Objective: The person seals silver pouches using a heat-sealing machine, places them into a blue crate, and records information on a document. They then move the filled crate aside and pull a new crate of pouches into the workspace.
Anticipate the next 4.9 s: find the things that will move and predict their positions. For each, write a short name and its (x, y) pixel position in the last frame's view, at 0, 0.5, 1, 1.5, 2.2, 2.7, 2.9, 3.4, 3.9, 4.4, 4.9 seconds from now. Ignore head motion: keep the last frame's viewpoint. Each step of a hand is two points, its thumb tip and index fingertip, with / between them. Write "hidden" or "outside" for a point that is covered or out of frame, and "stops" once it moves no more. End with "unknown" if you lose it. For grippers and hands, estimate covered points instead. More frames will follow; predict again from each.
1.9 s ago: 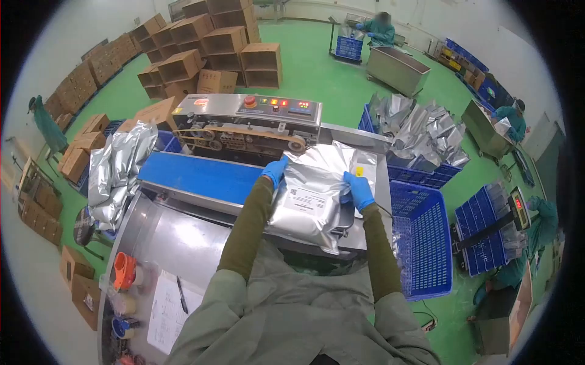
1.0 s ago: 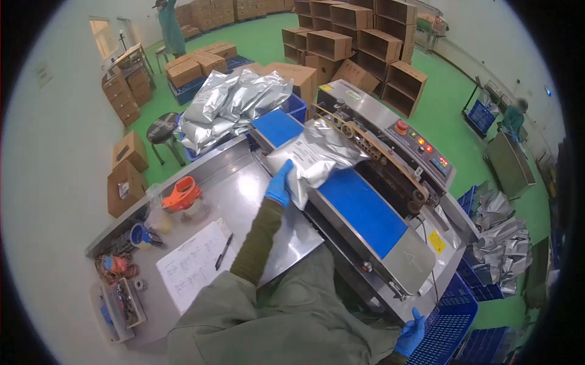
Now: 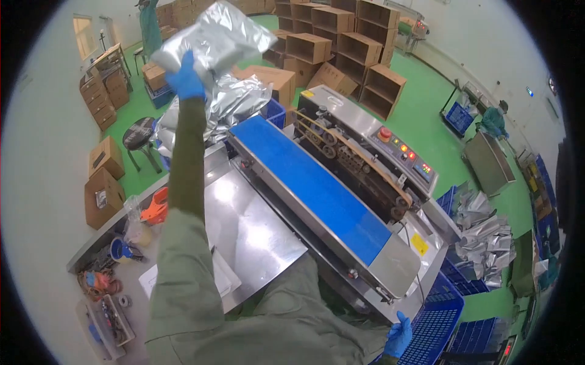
silver foil pouch: hidden hidden (413, 323) (417, 315) (413, 315) (416, 317) (437, 310) (492, 297) (455, 267) (459, 272) (442, 264)
left hand: (193, 54)/(178, 62) (247, 153)/(248, 148) (277, 192)/(271, 185) (293, 230)/(287, 220) (287, 234)/(281, 225) (302, 243)/(296, 232) (334, 253)/(322, 240) (458, 285)/(462, 261) (431, 232)/(431, 231) (442, 234)/(440, 234) (424, 217)/(421, 231)
right hand: (409, 319)/(400, 315) (409, 339)/(401, 340) (410, 345)/(407, 345) (419, 313)/(418, 312) (409, 318)/(408, 319) (420, 323)/(417, 325) (438, 320)/(437, 322) (518, 294)/(518, 286) (455, 280)/(457, 273) (460, 279)/(457, 279) (462, 270)/(451, 273)

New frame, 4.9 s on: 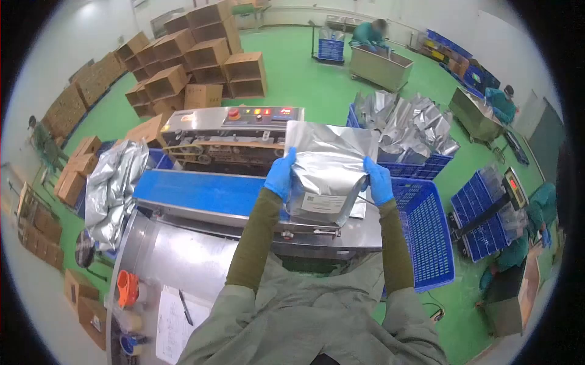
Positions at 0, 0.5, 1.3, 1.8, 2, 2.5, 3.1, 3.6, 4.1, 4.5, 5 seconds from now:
silver foil pouch: (327, 172) (320, 201) (232, 191) (180, 184) (164, 182) (112, 168) (103, 175) (94, 183) stops
left hand: (292, 150)/(301, 161) (292, 170)/(291, 183) (198, 216)/(197, 217) (159, 204)/(162, 199) (144, 200)/(147, 195) (85, 177)/(83, 176) unknown
right hand: (368, 161)/(361, 172) (352, 176)/(352, 190) (369, 226)/(371, 239) (370, 232)/(367, 243) (362, 233)/(363, 245) (353, 233)/(354, 243) unknown

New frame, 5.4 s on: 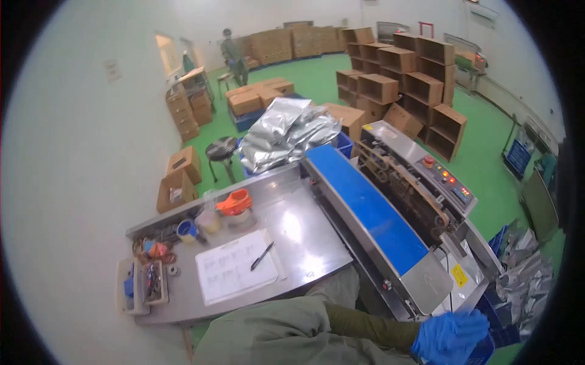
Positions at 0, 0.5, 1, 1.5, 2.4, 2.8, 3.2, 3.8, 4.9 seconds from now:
silver foil pouch: hidden hidden outside outside (466, 362) (508, 341) (473, 269) (467, 271) (417, 269)
left hand: (455, 347)/(481, 333) (436, 295)/(436, 296) (415, 273)/(402, 283) (421, 282)/(407, 291) (422, 293)/(411, 305) (463, 310)/(477, 295) (462, 236)/(465, 234) (466, 234)/(468, 231) (429, 222)/(428, 231)
right hand: outside/(496, 333) outside outside outside outside unknown

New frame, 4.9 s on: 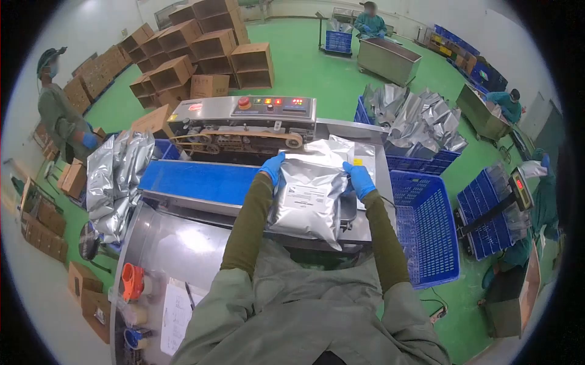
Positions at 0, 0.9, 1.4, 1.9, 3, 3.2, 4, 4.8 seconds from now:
silver foil pouch: (309, 194) (195, 180) (157, 173) (75, 121) hidden hidden hidden (97, 167)
silver foil pouch: (402, 253) (402, 253) (402, 253) (402, 253) (402, 253) (402, 253) (421, 218) (356, 162)
left hand: (283, 151)/(290, 157) (183, 198)/(187, 193) (146, 191)/(149, 189) (63, 143)/(59, 143) (115, 160)/(110, 162) (134, 177)/(131, 178) (230, 209)/(226, 200) (321, 147)/(321, 149)
right hand: (343, 165)/(344, 173) (390, 233)/(379, 234) (366, 238)/(361, 238) (357, 230)/(354, 233) (408, 274)/(402, 279) (414, 274)/(411, 278) (433, 218)/(433, 216) (390, 167)/(391, 167)

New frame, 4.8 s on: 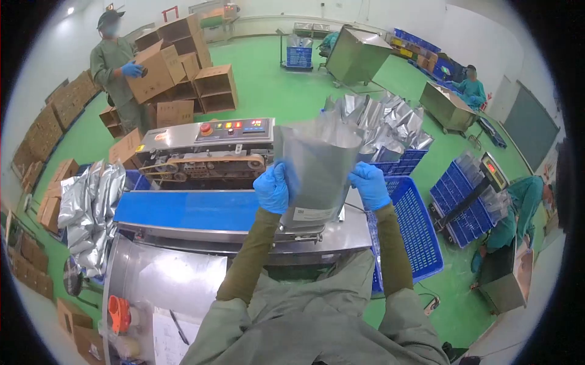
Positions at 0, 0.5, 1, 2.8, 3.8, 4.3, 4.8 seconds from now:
silver foil pouch: (314, 175) (310, 178) (304, 188) (128, 204) (83, 198) (68, 196) hidden
left hand: (277, 165)/(278, 167) (279, 167)/(283, 170) (273, 166)/(278, 171) (122, 220)/(125, 216) unknown
right hand: (348, 176)/(350, 175) (346, 165)/(340, 170) (339, 165)/(337, 178) (357, 255)/(359, 262) unknown

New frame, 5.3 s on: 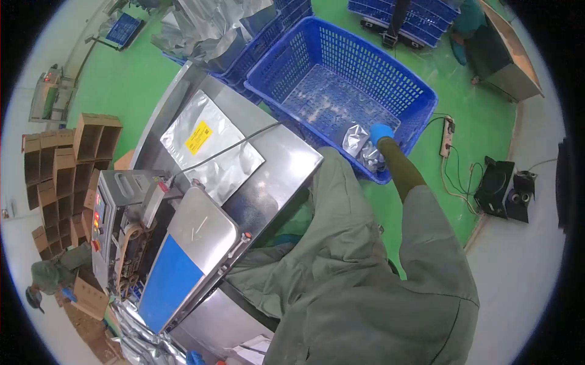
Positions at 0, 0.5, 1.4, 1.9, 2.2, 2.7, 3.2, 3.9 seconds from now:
silver foil pouch: (357, 140) (352, 127) (139, 262) (143, 244) (145, 243) (166, 211) (204, 226) (163, 300)
left hand: (193, 353)/(192, 352) (199, 338)/(190, 334) (101, 290)/(98, 284) (115, 282)/(120, 272) (113, 285)/(118, 268) (125, 237)/(137, 223) (154, 227)/(165, 219) (183, 329)/(185, 330)
right hand: (373, 136)/(375, 133) (361, 104)/(365, 102) (112, 242)/(118, 234) (138, 220)/(142, 213) (133, 217)/(138, 208) (146, 183)/(156, 184) (167, 205)/(177, 206) (269, 218)/(281, 223)

